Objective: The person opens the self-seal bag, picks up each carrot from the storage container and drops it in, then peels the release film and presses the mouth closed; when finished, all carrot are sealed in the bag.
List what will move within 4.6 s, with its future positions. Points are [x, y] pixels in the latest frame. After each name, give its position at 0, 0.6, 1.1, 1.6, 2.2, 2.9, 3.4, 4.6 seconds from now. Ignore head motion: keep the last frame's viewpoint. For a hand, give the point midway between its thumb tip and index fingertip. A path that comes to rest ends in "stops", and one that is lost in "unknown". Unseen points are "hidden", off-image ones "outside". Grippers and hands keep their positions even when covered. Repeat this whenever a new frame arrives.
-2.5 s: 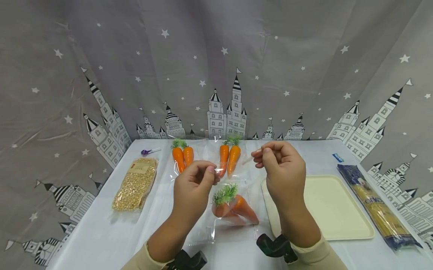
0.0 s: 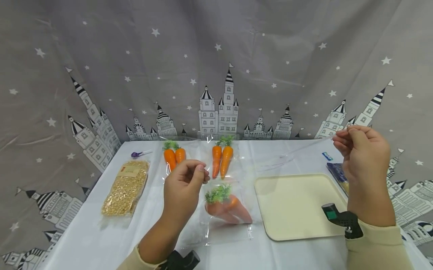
thin clear release film strip: [298, 152] [303, 150] [315, 155] [289, 157] [283, 162] [280, 167] [280, 167] hidden
right hand: [339, 125] [348, 123] [328, 130] [301, 143] [291, 155] [298, 156] [274, 152] [259, 167]

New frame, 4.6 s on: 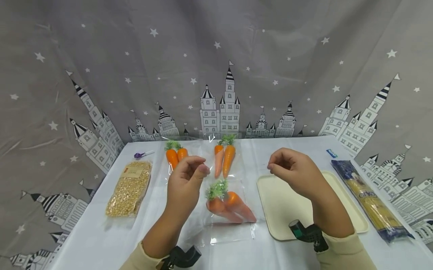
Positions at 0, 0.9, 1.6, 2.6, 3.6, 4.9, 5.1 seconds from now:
clear self-seal bag with two carrots: [231, 204] [233, 202] [236, 199] stops
right hand: [260, 166] [262, 161] [266, 157] [271, 162] [266, 162] [234, 166] [212, 170]

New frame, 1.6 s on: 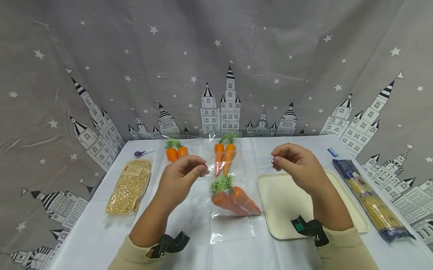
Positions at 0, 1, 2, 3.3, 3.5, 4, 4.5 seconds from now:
right hand: [266, 157] [271, 162] [266, 161] [234, 166] [212, 170] [206, 175] [218, 176]

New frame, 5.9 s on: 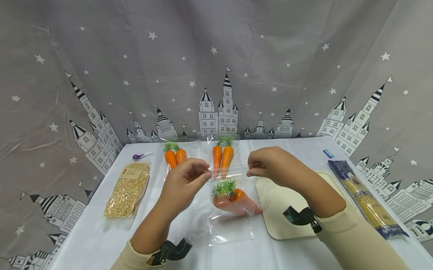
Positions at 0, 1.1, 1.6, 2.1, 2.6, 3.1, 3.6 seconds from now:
clear self-seal bag with two carrots: [236, 200] [237, 200] [237, 200] [237, 198] [235, 198] [227, 195] [189, 205]
left hand: [203, 172] [204, 173] [203, 172] [212, 182] [216, 198] [203, 189] [166, 196]
right hand: [242, 174] [254, 173] [262, 170] [265, 169] [254, 173] [227, 196] [193, 202]

